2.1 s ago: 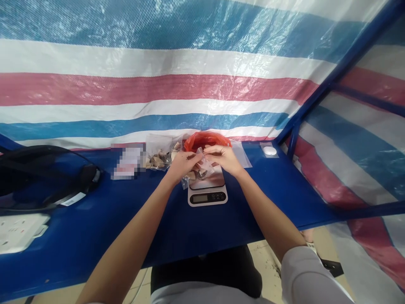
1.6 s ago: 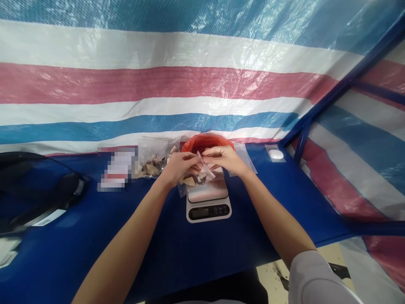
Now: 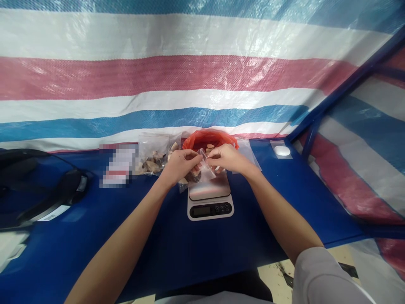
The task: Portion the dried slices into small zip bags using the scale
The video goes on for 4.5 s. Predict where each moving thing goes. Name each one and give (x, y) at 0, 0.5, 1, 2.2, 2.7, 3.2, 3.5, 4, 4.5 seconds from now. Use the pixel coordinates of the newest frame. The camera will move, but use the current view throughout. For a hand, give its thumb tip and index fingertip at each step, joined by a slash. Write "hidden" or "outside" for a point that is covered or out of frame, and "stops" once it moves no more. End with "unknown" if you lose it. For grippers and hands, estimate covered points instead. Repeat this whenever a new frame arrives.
small clear zip bag: (200, 168) (201, 169) (202, 166) (198, 164) (204, 156) (206, 143) (202, 139) (197, 138) (198, 135)
left hand: (205, 157)/(202, 162) (196, 162)/(193, 165) (201, 157)/(199, 150) (205, 165)/(202, 147) (207, 169)/(201, 158) unknown
right hand: (208, 164)/(211, 169) (210, 159)/(213, 161) (213, 157)/(215, 161) (199, 159)/(204, 165) (218, 151)/(213, 149) (225, 141)/(221, 139) (221, 130)/(218, 128) (214, 128)/(211, 128) (214, 132)/(214, 133)

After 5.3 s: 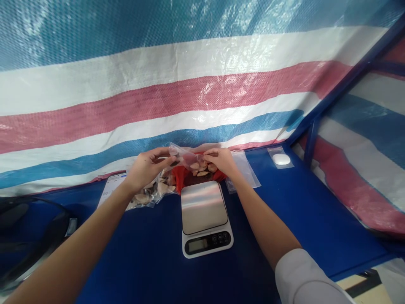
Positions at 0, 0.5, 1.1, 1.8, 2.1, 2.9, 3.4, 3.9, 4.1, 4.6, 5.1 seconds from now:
small clear zip bag: (188, 157) (188, 157) (190, 155) (188, 154) (186, 157) (179, 155) (194, 179) (197, 195) (199, 195) (203, 181) (229, 177)
left hand: (178, 158)/(176, 153) (178, 156)/(177, 151) (173, 151)/(174, 153) (174, 150)/(177, 147) (174, 155)/(176, 151) (166, 152)/(166, 151) (178, 180)/(179, 178) (174, 191)/(177, 193) (175, 192)/(178, 192) (189, 192)/(189, 192) (229, 197)/(222, 190)
right hand: (204, 157)/(203, 158) (205, 157)/(203, 160) (210, 156)/(207, 158) (205, 161)/(204, 164) (202, 163)/(201, 164) (200, 152)/(200, 148) (210, 174)/(210, 169) (213, 183)/(213, 179) (215, 183)/(214, 178) (224, 178)/(224, 167) (236, 169)/(234, 167)

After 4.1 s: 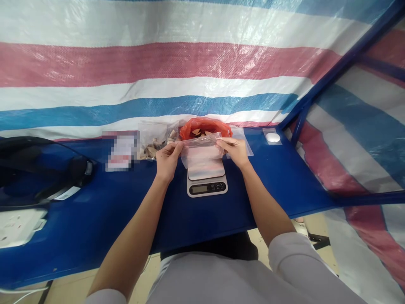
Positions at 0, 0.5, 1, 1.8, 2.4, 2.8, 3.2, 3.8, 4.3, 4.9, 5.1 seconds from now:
small clear zip bag: (202, 151) (207, 139) (228, 138) (233, 135) (240, 138) (240, 137) (239, 139) stops
left hand: (184, 143)/(184, 148) (197, 141)/(195, 146) (228, 148)/(222, 148) (228, 116)/(223, 122) (240, 122)/(236, 125) (238, 134)/(240, 132) (243, 153)/(241, 154) (242, 159)/(241, 153) (240, 157)/(238, 153) (231, 152)/(231, 149) (210, 154)/(211, 149)
right hand: (217, 141)/(215, 141) (225, 136)/(225, 132) (235, 131)/(233, 133) (241, 138)/(240, 141) (246, 120)/(243, 119) (245, 123)/(243, 123) (240, 125)/(237, 126) (236, 134)/(230, 132) (232, 138)/(226, 135) (240, 140)/(234, 136) (234, 154)/(230, 150)

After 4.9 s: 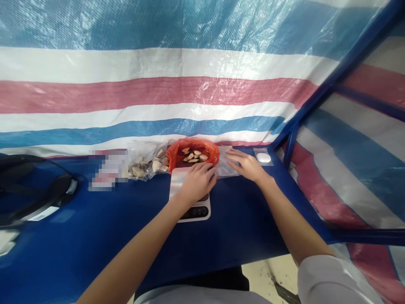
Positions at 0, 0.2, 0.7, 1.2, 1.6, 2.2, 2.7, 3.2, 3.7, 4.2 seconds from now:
left hand: (216, 175)/(217, 171) (194, 176)/(196, 171) (167, 188)/(171, 179) (167, 191)/(170, 178) (168, 190)/(169, 178) (166, 190)/(168, 179) (151, 173)/(155, 164) (146, 175)/(152, 162) (144, 170)/(149, 165) (137, 166)/(143, 163)
right hand: (228, 162)/(222, 157) (222, 176)/(218, 171) (216, 182)/(213, 175) (214, 186)/(211, 177) (214, 186)/(211, 177) (214, 186)/(212, 177) (213, 181)/(211, 174) stops

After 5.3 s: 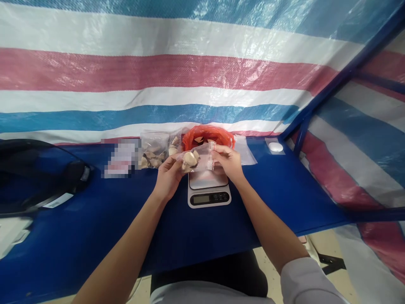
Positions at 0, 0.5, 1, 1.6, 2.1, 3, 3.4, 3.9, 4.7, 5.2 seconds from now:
small clear zip bag: (197, 159) (196, 165) (195, 159) (194, 158) (194, 161) (195, 160) (195, 160) (196, 158) (200, 151) (201, 149)
left hand: (183, 158)/(184, 156) (174, 160)/(174, 154) (200, 145)/(199, 154) (202, 144)/(199, 155) (203, 148)/(198, 155) (200, 150)/(195, 159) (195, 154)/(191, 158) (194, 151)/(189, 149) (204, 162)/(201, 137) (203, 158)/(199, 141)
right hand: (211, 152)/(210, 149) (208, 154)/(208, 150) (202, 148)/(200, 145) (200, 151)/(197, 149) (202, 154)/(202, 160) (203, 150)/(201, 155) (205, 152)/(203, 155) (209, 150)/(207, 154) (207, 148)/(206, 151) (203, 140)/(202, 146)

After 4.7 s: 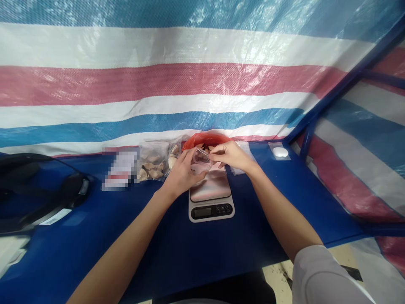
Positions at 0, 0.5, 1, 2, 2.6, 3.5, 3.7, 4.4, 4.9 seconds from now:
small clear zip bag: (201, 164) (200, 162) (198, 163) (199, 142) (199, 139) (199, 133) (200, 132) (199, 135) (196, 135)
left hand: (206, 172)/(202, 146) (205, 168)/(200, 149) (204, 169)/(198, 152) (198, 152)/(192, 145) (196, 144)/(195, 137) (203, 135)/(201, 126) (203, 132)/(202, 127) (195, 129)/(189, 127) (188, 129)/(184, 132)
right hand: (208, 158)/(208, 161) (204, 150)/(204, 156) (201, 158)/(201, 162) (218, 134)/(214, 134) (214, 136)/(211, 132) (220, 141)/(215, 144) (219, 139)/(214, 143) (211, 139)/(210, 143) (209, 145)/(209, 147)

